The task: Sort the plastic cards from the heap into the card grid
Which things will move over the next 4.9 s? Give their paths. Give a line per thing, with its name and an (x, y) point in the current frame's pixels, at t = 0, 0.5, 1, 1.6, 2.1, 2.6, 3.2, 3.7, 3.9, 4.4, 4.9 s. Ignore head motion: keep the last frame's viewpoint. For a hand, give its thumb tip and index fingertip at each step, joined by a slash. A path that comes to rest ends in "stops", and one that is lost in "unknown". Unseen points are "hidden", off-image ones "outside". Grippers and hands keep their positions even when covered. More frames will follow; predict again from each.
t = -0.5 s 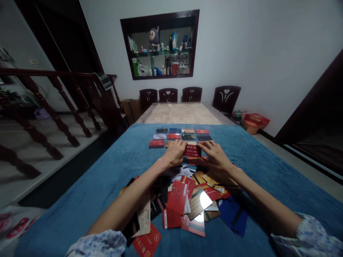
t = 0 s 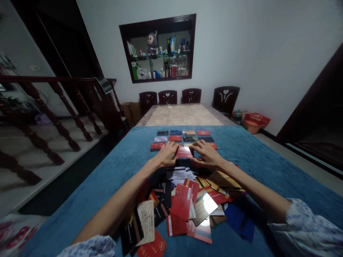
red plastic card with white lettering: (184, 152) (173, 149) (162, 145) (159, 145) stops
left hand: (176, 158)/(181, 148) (166, 155)/(170, 148) (155, 151)/(160, 145) (152, 150)/(156, 145) (152, 150)/(155, 148) (152, 151)/(156, 147) (152, 152)/(157, 146) (152, 150)/(155, 143) (153, 150)/(156, 144) (160, 158)/(164, 151) (170, 172)/(174, 168)
right hand: (191, 158)/(188, 149) (180, 155)/(178, 149) (170, 151)/(168, 146) (165, 149)/(164, 146) (165, 150)/(164, 147) (164, 151)/(163, 147) (163, 151)/(163, 146) (169, 149)/(166, 145) (171, 150)/(169, 147) (183, 159)/(181, 158) (183, 170)/(181, 165)

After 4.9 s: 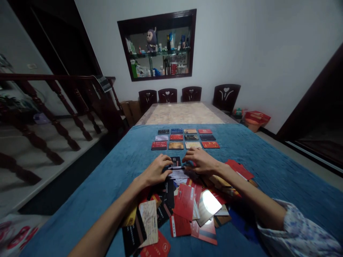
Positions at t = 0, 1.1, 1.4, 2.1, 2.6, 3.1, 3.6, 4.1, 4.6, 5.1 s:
pale lavender plastic card: (178, 172) (178, 169) (178, 166) (177, 159) (175, 158) stops
left hand: (172, 171)/(176, 167) (174, 172)/(176, 172) (171, 165)/(173, 166) (167, 163)/(172, 162) (169, 164)/(173, 163) (172, 162)/(174, 160) (167, 163)/(169, 164) (165, 163)/(168, 157) (165, 165)/(168, 155) (166, 164)/(169, 153)
right hand: (185, 169)/(183, 164) (184, 172)/(182, 169) (182, 165)/(182, 165) (184, 160)/(183, 161) (182, 154)/(180, 154) (180, 158)/(172, 158) (181, 158)/(176, 158) (184, 159)/(177, 156) (184, 161)/(177, 154) (183, 162)/(178, 152)

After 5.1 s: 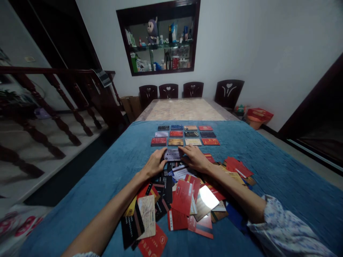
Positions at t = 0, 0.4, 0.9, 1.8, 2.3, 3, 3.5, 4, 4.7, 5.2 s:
pale lavender plastic card: (173, 155) (173, 155) (172, 156) (163, 140) (162, 134) stops
left hand: (165, 160)/(168, 149) (166, 162)/(169, 150) (165, 163)/(169, 152) (158, 146)/(162, 139) (157, 139)/(160, 134) (156, 137)/(158, 135) (156, 138)/(158, 137) (155, 138)/(157, 138) (155, 136)/(158, 131) (155, 139)/(157, 135)
right hand: (182, 158)/(177, 149) (181, 161)/(177, 149) (179, 162)/(177, 152) (169, 146)/(169, 139) (168, 139)/(168, 135) (167, 137)/(167, 135) (167, 138)/(166, 135) (167, 138)/(166, 135) (168, 136)/(165, 131) (171, 137)/(169, 135)

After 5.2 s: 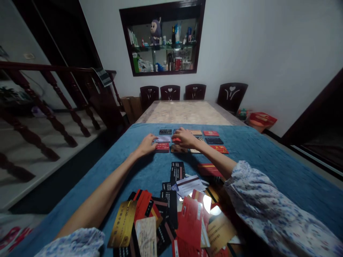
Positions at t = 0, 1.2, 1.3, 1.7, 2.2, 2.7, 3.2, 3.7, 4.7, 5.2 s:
black plastic card with white text: (177, 171) (175, 170) (174, 169) (172, 169) (170, 168) (170, 168) (170, 166) (173, 163) (174, 158) (173, 161)
left hand: (156, 144)/(159, 140) (165, 177)/(182, 175) (165, 176)/(181, 174) (167, 171)/(171, 166) (160, 170)/(170, 163) (162, 171)/(169, 167) (159, 166)/(166, 167) (158, 165)/(167, 162) (163, 161)/(168, 161) (169, 165)/(173, 163)
right hand: (175, 142)/(172, 140) (182, 166)/(179, 164) (182, 167)/(179, 165) (181, 169)/(178, 168) (174, 177)/(174, 168) (176, 176)/(174, 167) (179, 165)/(176, 166) (182, 165)/(180, 167) (179, 156)/(175, 154) (174, 162)/(173, 162)

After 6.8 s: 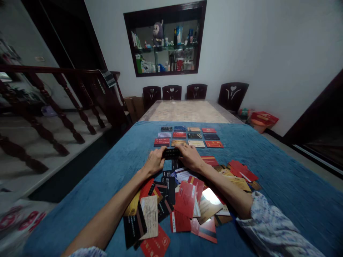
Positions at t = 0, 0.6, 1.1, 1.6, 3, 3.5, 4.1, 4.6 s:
black plastic card with white text: (171, 153) (172, 154) (172, 151) (170, 143) (167, 127) stops
left hand: (162, 159)/(167, 150) (164, 160)/(168, 149) (165, 158)/(168, 147) (163, 148)/(168, 141) (161, 131)/(164, 127) (162, 131)/(165, 129) stops
right hand: (180, 158)/(174, 148) (180, 159)/(175, 148) (180, 157)/(175, 146) (177, 149)/(174, 141) (171, 131)/(171, 128) stops

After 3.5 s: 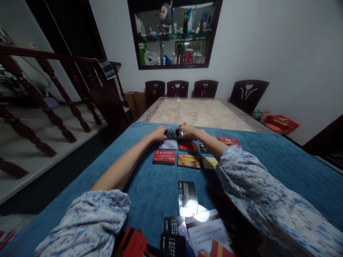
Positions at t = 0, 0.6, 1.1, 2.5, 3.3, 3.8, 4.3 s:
black plastic card with small white print: (188, 197) (188, 197) (188, 197) (188, 197) (188, 197) (186, 193) (183, 188)
left hand: (164, 138)/(168, 134) (164, 139)/(167, 137) (163, 139)/(166, 137) (163, 154)/(168, 156) (174, 189)/(189, 184) (171, 198)/(192, 190) (171, 195)/(177, 184)
right hand: (177, 138)/(177, 135) (177, 139)/(177, 135) (178, 138)/(177, 135) (185, 149)/(184, 150) (194, 172)/(192, 171) (191, 180)/(188, 177) (182, 199)/(181, 187)

